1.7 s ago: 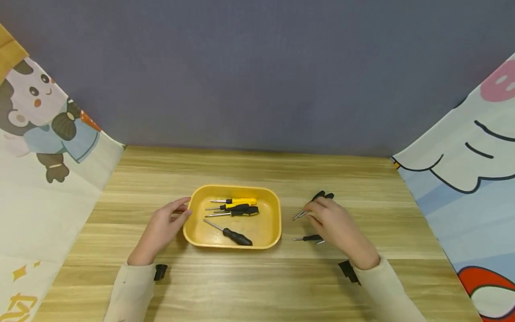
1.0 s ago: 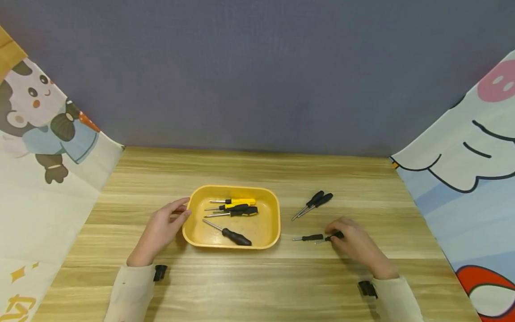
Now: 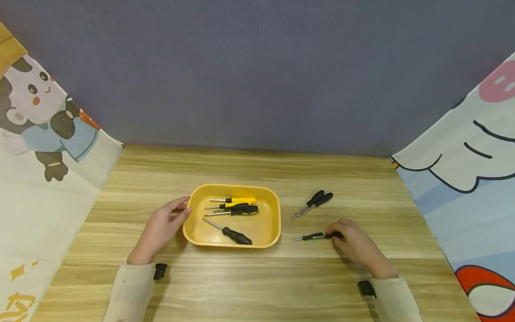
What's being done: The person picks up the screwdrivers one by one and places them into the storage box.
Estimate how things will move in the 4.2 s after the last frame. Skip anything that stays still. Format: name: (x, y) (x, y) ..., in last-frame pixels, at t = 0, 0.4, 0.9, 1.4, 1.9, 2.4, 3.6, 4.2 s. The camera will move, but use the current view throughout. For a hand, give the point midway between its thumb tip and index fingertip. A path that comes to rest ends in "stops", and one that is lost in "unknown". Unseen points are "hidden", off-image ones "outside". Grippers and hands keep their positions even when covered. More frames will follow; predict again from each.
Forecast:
small black screwdriver: (327, 235) (324, 230) (292, 210) (240, 197) (227, 202) stops
right hand: (333, 238) (328, 232) (296, 213) (244, 198) (233, 201) (233, 201) (283, 207) (308, 231)

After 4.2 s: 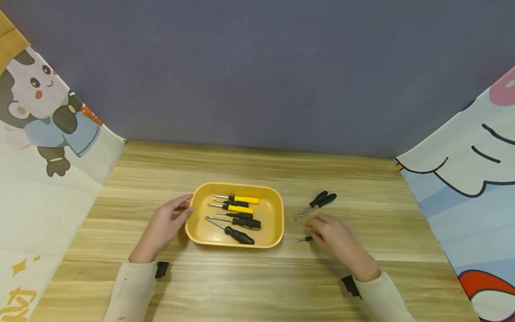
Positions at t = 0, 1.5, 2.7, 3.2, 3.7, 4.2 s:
short black screwdriver: (308, 239) (313, 229) (232, 194) (228, 201) (228, 202) (233, 204)
right hand: (311, 233) (315, 230) (236, 194) (233, 203) (235, 202) (252, 198)

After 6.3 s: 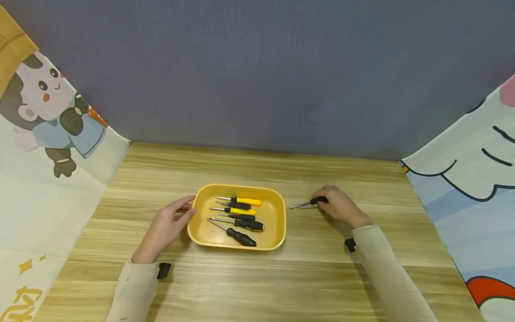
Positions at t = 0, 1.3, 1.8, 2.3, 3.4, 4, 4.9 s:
black-handled screwdriver: (310, 203) (292, 186) (248, 187) (233, 203) (231, 218) stops
right hand: (318, 202) (302, 187) (263, 187) (240, 199) (261, 195) (300, 199) (331, 211)

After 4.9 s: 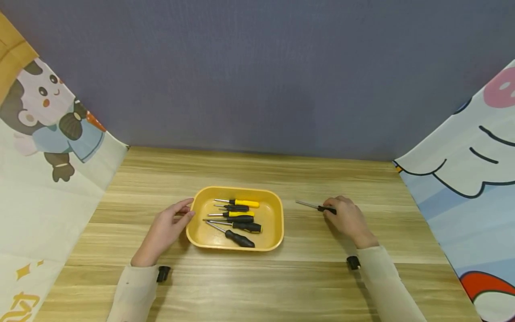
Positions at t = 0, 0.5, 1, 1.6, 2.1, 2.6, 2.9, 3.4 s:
black-handled screwdriver: (319, 207) (318, 207) (318, 207) (308, 195) (267, 187) (231, 192) (228, 201) (228, 208)
right hand: (327, 211) (326, 211) (326, 211) (315, 199) (277, 189) (241, 194) (237, 204) (239, 208)

